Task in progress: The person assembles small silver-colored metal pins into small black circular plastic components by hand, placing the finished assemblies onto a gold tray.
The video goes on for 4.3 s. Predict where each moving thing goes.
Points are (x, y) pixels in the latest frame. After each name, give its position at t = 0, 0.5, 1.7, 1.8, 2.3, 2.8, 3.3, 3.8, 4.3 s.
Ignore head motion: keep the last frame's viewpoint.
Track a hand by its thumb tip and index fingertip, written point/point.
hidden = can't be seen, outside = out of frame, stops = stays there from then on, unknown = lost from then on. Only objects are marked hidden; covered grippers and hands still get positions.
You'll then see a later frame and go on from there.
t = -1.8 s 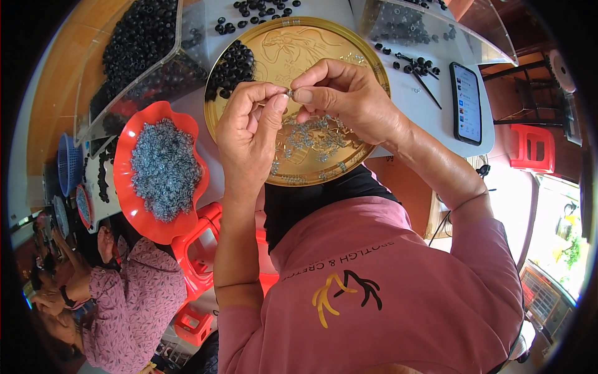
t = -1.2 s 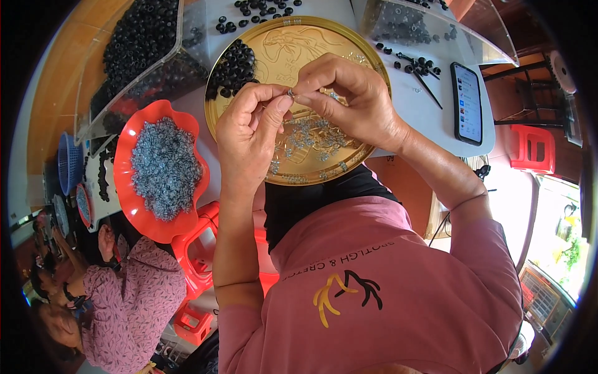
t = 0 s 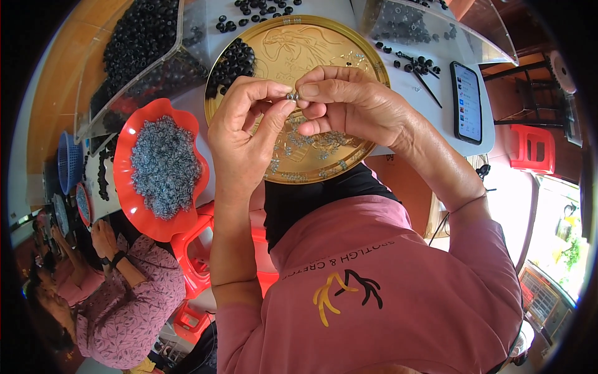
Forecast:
left hand: (287, 102)/(284, 89) (285, 101)/(286, 84) (255, 105)/(253, 97) (256, 108)/(252, 101) (252, 121)/(252, 115) (258, 136)/(268, 122) (276, 118)/(274, 107) (273, 120)/(269, 110) (275, 120)/(274, 116)
right hand: (310, 85)/(297, 90) (309, 88)/(300, 88) (321, 80)/(311, 72) (312, 83)/(304, 76) (317, 82)/(308, 76) (292, 121)/(287, 113) (287, 114)/(282, 112) (285, 115)/(283, 108) (295, 118)/(285, 113)

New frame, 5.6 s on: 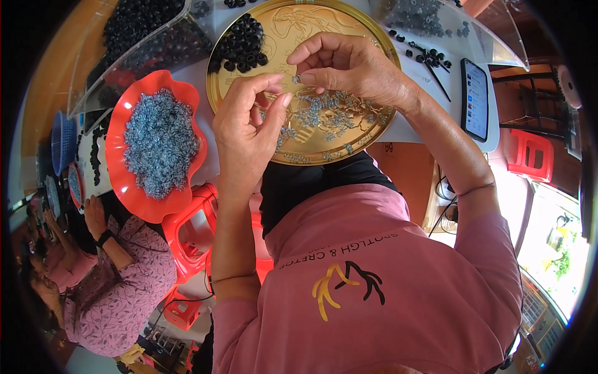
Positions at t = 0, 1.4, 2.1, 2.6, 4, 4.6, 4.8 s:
left hand: (285, 97)/(281, 85) (278, 90)/(277, 83) (294, 97)/(295, 87) (336, 87)/(338, 74) (337, 82)/(336, 68) (333, 85)/(336, 72) (332, 87)/(334, 74)
right hand: (305, 78)/(292, 64) (337, 49)/(328, 41) (359, 78)/(357, 72) (344, 88)/(337, 79) (365, 67)/(361, 66) (352, 71)/(345, 84) (345, 82)/(343, 86)

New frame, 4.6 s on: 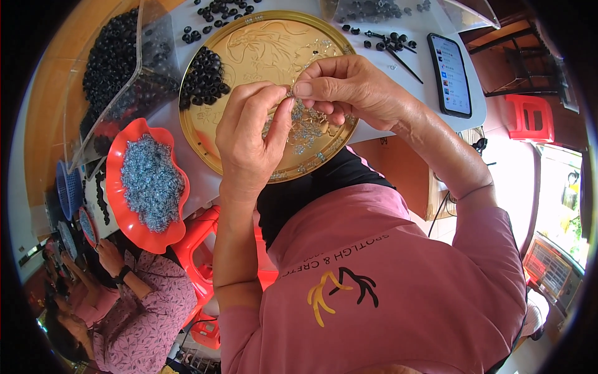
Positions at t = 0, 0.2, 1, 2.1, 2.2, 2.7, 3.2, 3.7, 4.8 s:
small blue-grey bead piece with metal pin: (291, 93) (288, 94) (293, 88) (298, 76) (298, 75) (298, 77) hidden hidden (310, 87)
left hand: (288, 100)/(284, 88) (288, 102)/(282, 91) (285, 94)/(290, 92) (291, 77)/(292, 72) (290, 76)/(292, 72) (292, 84)/(292, 77) (287, 77)/(293, 83) (273, 80)/(273, 79) (304, 95)/(303, 82)
right hand: (299, 83)/(300, 96) (298, 94)/(301, 98) (305, 88)/(301, 79) (311, 81)/(311, 69) (311, 82)/(311, 68) (304, 79)/(302, 70) (316, 90)/(299, 83) (337, 68)/(325, 61) (322, 92)/(318, 88)

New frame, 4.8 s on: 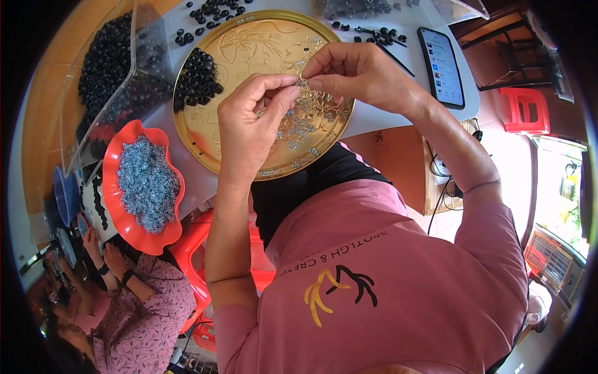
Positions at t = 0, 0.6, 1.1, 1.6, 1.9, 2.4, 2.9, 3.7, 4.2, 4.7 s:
small blue-grey bead piece with metal pin: hidden hidden hidden hidden hidden hidden hidden (298, 95) (296, 82) (297, 90)
left hand: (295, 91)/(294, 78) (288, 80)/(296, 84) (297, 82)/(294, 67) (291, 81)/(290, 79) (299, 82)/(297, 70) (282, 91)/(280, 79) (287, 101)/(291, 91) (296, 101)/(294, 93) (295, 88)/(290, 78) (292, 93)/(289, 89)
right hand: (313, 87)/(310, 84) (310, 78)/(306, 77) (307, 68)/(301, 72) (319, 65)/(314, 56) (328, 69)/(321, 60) (335, 110)/(330, 105) (335, 115)/(330, 110) (308, 101)/(302, 95) (304, 81)/(300, 78) (308, 89)/(305, 77)

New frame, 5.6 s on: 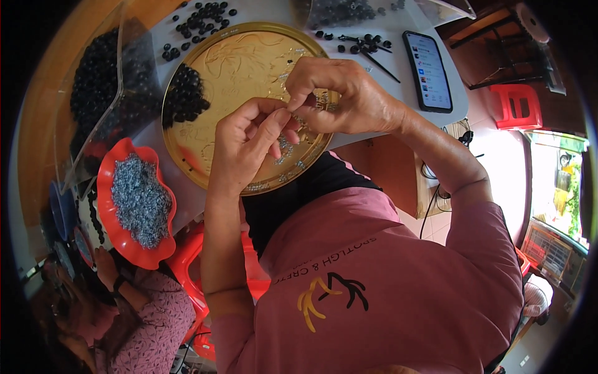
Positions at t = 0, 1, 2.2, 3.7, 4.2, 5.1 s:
small blue-grey bead piece with metal pin: (288, 109) (296, 97) (274, 97) (241, 71) (239, 68) (235, 68)
left hand: (286, 110)/(290, 108) (292, 116)/(288, 113) (269, 103)/(265, 89) (238, 77)/(231, 75) (241, 70)/(239, 71) (230, 71)/(229, 70)
right hand: (306, 110)/(299, 106) (304, 89)/(290, 87) (288, 87)/(273, 83) (240, 58)/(242, 65) (239, 62)/(243, 61) (236, 62)/(233, 52)

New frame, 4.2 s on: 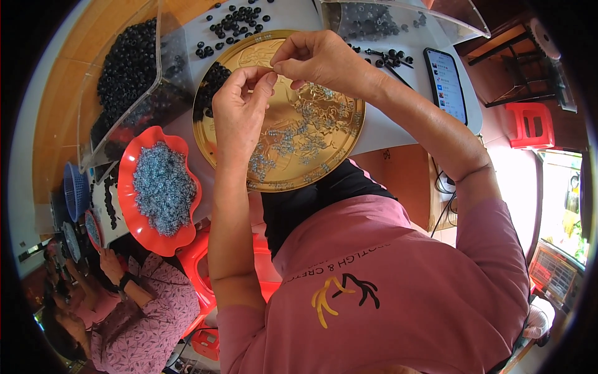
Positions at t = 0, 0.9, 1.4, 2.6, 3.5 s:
small blue-grey bead piece with metal pin: (274, 71) (270, 70) (263, 71) (261, 68) (261, 73)
left hand: (276, 73)/(274, 74) (266, 72)/(264, 72) (261, 72)/(257, 62) (256, 71)/(257, 66) (259, 74)/(257, 72)
right hand: (275, 65)/(278, 65) (272, 65)/(269, 55) (269, 63)/(265, 52) (267, 71)/(258, 50) (269, 78)/(255, 56)

